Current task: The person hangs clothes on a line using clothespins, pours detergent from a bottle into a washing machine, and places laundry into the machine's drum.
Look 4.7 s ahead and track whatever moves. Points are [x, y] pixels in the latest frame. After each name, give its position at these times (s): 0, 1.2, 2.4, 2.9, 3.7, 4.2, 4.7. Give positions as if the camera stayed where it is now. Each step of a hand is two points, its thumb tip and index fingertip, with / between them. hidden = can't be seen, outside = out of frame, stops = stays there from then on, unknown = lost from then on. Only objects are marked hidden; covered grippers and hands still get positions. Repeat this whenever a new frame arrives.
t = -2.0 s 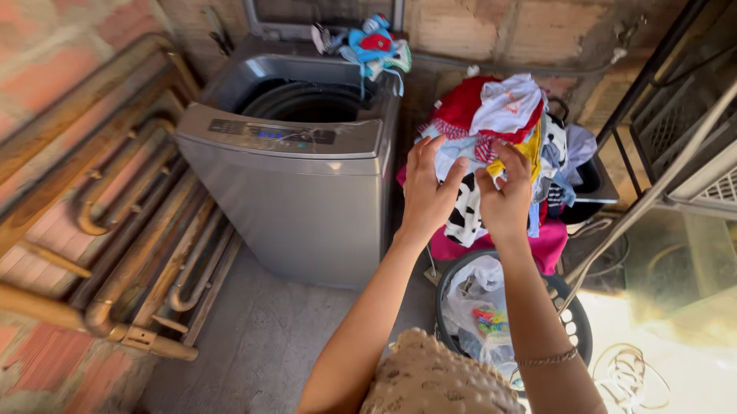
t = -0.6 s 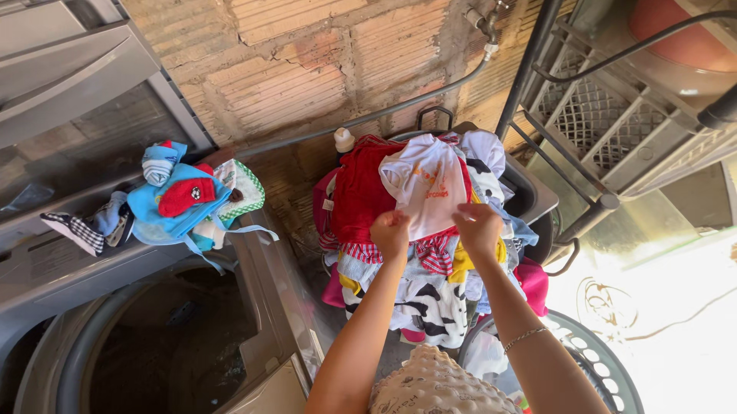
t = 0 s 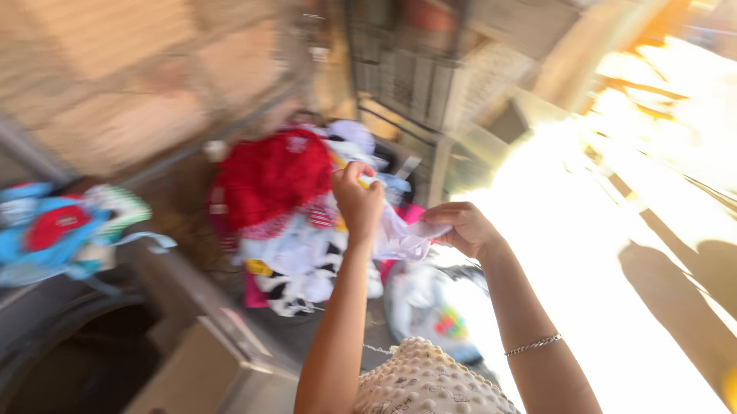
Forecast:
small white garment with orange print: [397, 230] outside hidden hidden hidden hidden hidden
left hand: [372, 185]/[367, 176] outside unknown
right hand: [432, 221]/[423, 218] outside unknown

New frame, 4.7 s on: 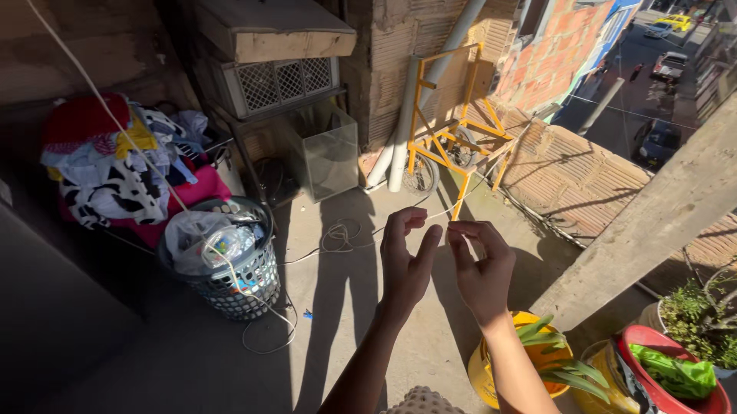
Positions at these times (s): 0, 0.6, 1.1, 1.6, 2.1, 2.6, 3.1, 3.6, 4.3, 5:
plain red garment: [86, 118] [86, 118] [86, 118] [86, 118] [86, 118] [71, 105] [65, 98] [59, 161] [206, 272] hidden
left hand: [438, 229]/[422, 213] [27, 251]/outside outside [23, 135]/[9, 135] [90, 132]/[80, 129] [104, 122]/[95, 108] [81, 95]/[87, 89] [93, 143]/[102, 134] [308, 224]/[315, 222] outside
right hand: [456, 238]/[455, 226] [54, 255]/[54, 248] outside [95, 129]/[94, 119] [139, 140]/[144, 129] [128, 134]/[130, 125] [97, 123]/[100, 106] [120, 189]/[130, 182] [258, 363]/[286, 357] unknown

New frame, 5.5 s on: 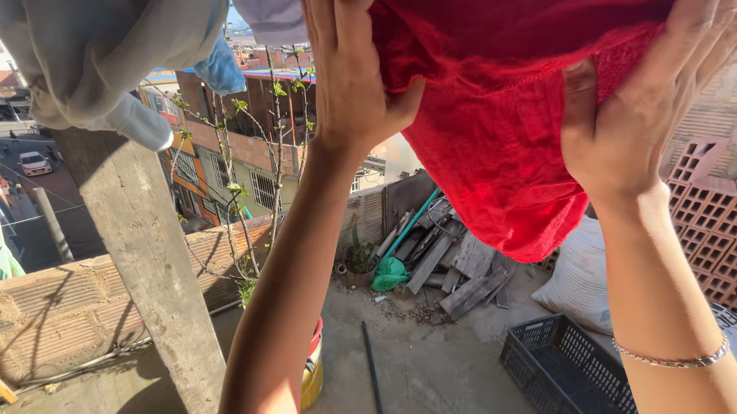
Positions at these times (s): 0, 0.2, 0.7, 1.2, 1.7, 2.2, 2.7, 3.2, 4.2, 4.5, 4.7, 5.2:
plain red garment: [507, 115] [460, 86] outside [425, 18] [387, 119] stops
left hand: [416, 68]/outside [375, 2]/outside outside outside [326, 297]/[285, 292] unknown
right hand: [581, 82]/outside [559, 36]/outside outside [503, 1]/outside [353, 285]/[351, 271] outside unknown

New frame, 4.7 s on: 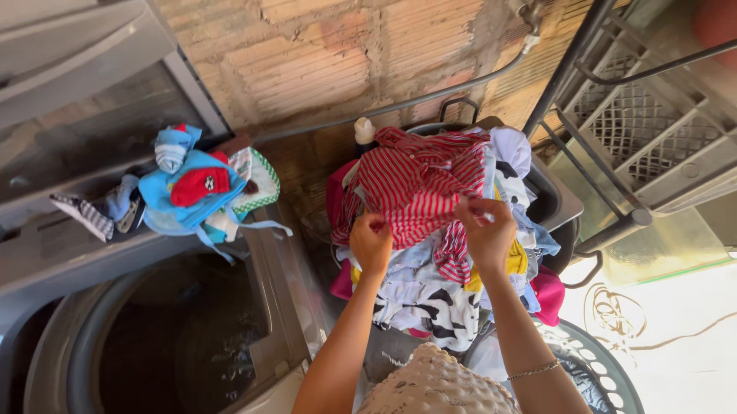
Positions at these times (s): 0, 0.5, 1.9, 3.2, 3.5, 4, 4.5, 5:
red striped long-sleeved shirt: [420, 184] [477, 218] hidden hidden hidden hidden hidden hidden
left hand: [385, 222]/[380, 219] [434, 209]/[421, 203] outside unknown
right hand: [460, 211]/[470, 204] [590, 240]/[594, 224] unknown

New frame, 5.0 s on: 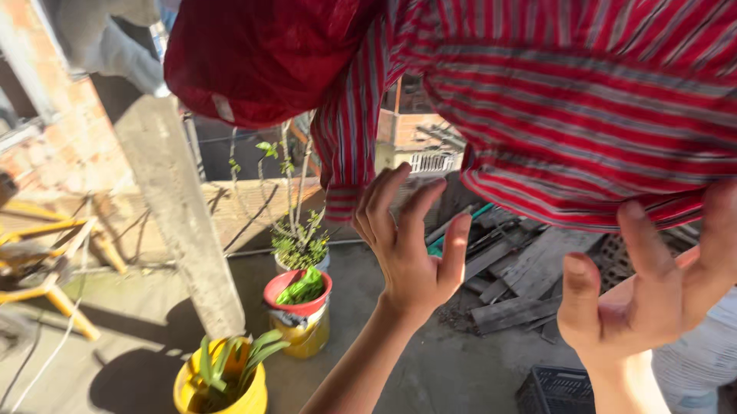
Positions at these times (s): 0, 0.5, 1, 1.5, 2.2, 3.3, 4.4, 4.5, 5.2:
left hand: [464, 208]/[436, 174] outside outside unknown
right hand: [577, 243]/[640, 195] outside/[241, 390] outside unknown

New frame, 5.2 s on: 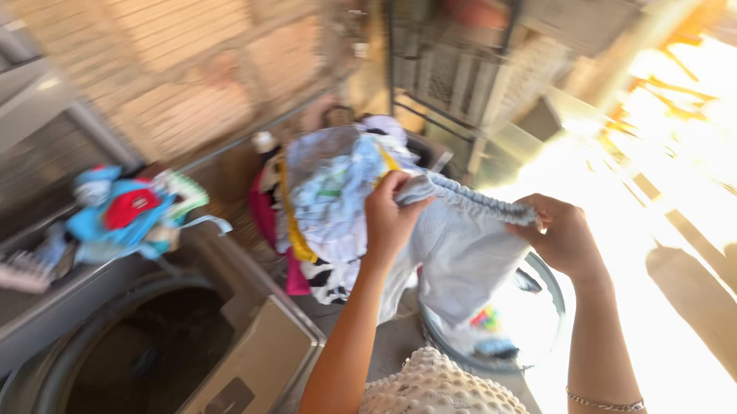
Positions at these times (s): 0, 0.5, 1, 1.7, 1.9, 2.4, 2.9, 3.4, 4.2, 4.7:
light blue fleece baby pants: [458, 247] outside hidden hidden hidden hidden hidden hidden hidden hidden
left hand: [433, 197]/[418, 182] outside unknown
right hand: [509, 225]/[513, 205] outside unknown

